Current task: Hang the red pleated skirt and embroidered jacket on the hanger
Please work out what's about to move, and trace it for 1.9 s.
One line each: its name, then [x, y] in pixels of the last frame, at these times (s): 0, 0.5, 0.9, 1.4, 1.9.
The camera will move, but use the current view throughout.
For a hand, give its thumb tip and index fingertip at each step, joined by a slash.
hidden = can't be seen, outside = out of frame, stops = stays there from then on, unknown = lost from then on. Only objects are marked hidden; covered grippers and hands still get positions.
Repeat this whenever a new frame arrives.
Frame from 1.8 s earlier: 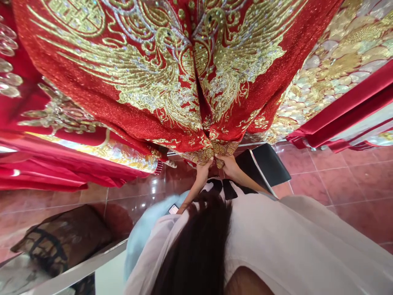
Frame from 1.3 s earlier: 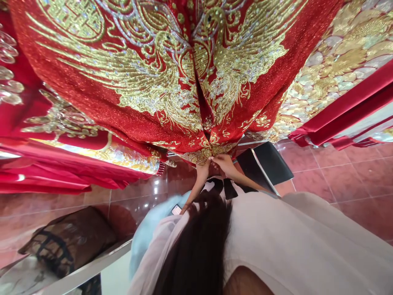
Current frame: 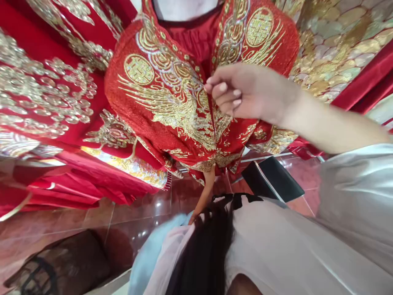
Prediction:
right hand: [210, 90]/[210, 95] [246, 27]/[244, 2] [258, 1]/[271, 25] [262, 31]/[261, 37] [205, 72]/[207, 62]

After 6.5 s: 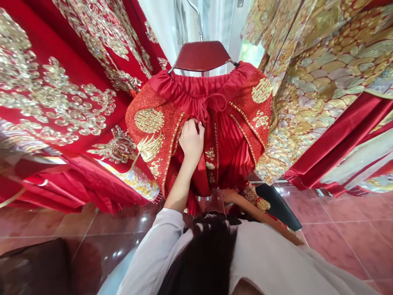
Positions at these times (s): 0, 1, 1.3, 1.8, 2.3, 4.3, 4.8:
red pleated skirt: [206, 131] [207, 141] [207, 138] [208, 133] [207, 135] [207, 164] [210, 169]
left hand: [198, 124]/[197, 124] [204, 135]/[204, 118] [198, 141]/[201, 137] [205, 147]/[205, 142] [199, 150]/[201, 152] [148, 135]/[141, 128] [143, 151]/[142, 146]

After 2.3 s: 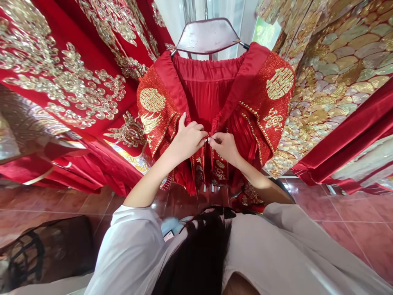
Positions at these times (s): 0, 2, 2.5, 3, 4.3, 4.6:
red pleated skirt: [214, 123] [213, 153] [215, 156] [212, 154] [216, 139] [217, 134]
clothes hanger with metal hook: [209, 37] [209, 37] [209, 37] [209, 37] [207, 33] [200, 39]
left hand: [205, 138]/[207, 141] [156, 122]/[149, 116] [151, 137]/[151, 133] [149, 124]/[148, 125] [237, 59]/[232, 64] [256, 31]/[247, 45]
right hand: [209, 139]/[213, 147] [277, 97]/[279, 95] [301, 84]/[287, 91] [298, 70]/[298, 81] [286, 69]/[274, 84] unknown

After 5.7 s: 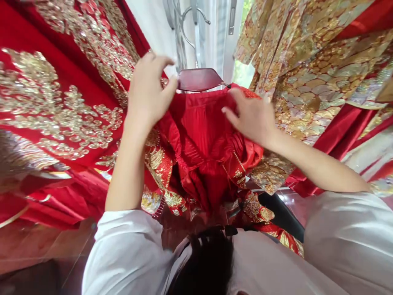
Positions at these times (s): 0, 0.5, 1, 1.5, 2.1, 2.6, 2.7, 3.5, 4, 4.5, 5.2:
red pleated skirt: [206, 152] [199, 152] [198, 150] [200, 149] [203, 150] [204, 153] [205, 153] [206, 151] [204, 148] [203, 145] [208, 140]
left hand: [179, 79]/[180, 71] [156, 91]/[143, 109] [159, 98]/[155, 111] [159, 95]/[155, 115] [161, 101]/[158, 118] [159, 88]/[145, 107] [159, 72]/[144, 95] [169, 86]/[158, 106] [189, 157]/[183, 161] [195, 175]/[193, 182] [208, 181]/[210, 183]
right hand: [224, 113]/[228, 100] [219, 89]/[227, 98] unknown

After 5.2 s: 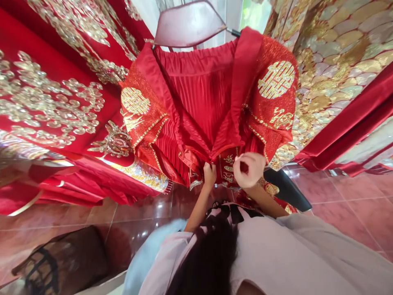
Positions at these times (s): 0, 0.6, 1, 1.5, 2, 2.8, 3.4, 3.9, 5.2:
red pleated skirt: [209, 119] [204, 116] [201, 121] [205, 116] [208, 109] [208, 118] [204, 119] [206, 120] [202, 117]
left hand: [212, 162]/[213, 165] [217, 169]/[219, 170] [214, 170]/[216, 173] [210, 160]/[211, 162] [216, 158]/[217, 160] [213, 163]/[214, 163] [203, 159]/[207, 163] [213, 164]/[218, 169] [205, 155]/[199, 154]
right hand: [236, 155]/[236, 157] [216, 168]/[218, 171] [212, 162]/[213, 168] [209, 158]/[211, 165] [206, 137]/[204, 146] [210, 159]/[214, 165] [207, 149]/[210, 156] [210, 158]/[210, 166] [210, 163]/[211, 169]

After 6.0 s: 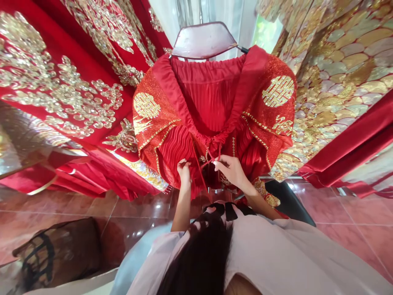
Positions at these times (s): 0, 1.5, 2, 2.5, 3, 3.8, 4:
red pleated skirt: [212, 123] [213, 132] [212, 134] [209, 134] stops
left hand: [188, 159]/[185, 160] [208, 126]/[206, 126] [204, 118]/[199, 118] [172, 108]/[169, 110] [202, 81]/[197, 88] [190, 98]/[185, 99] [191, 95]/[188, 100]
right hand: [214, 163]/[215, 170] [229, 117]/[222, 119] [218, 111]/[222, 112] [238, 111]/[241, 109] [209, 87]/[205, 83] [228, 89]/[227, 93] [222, 87]/[224, 91]

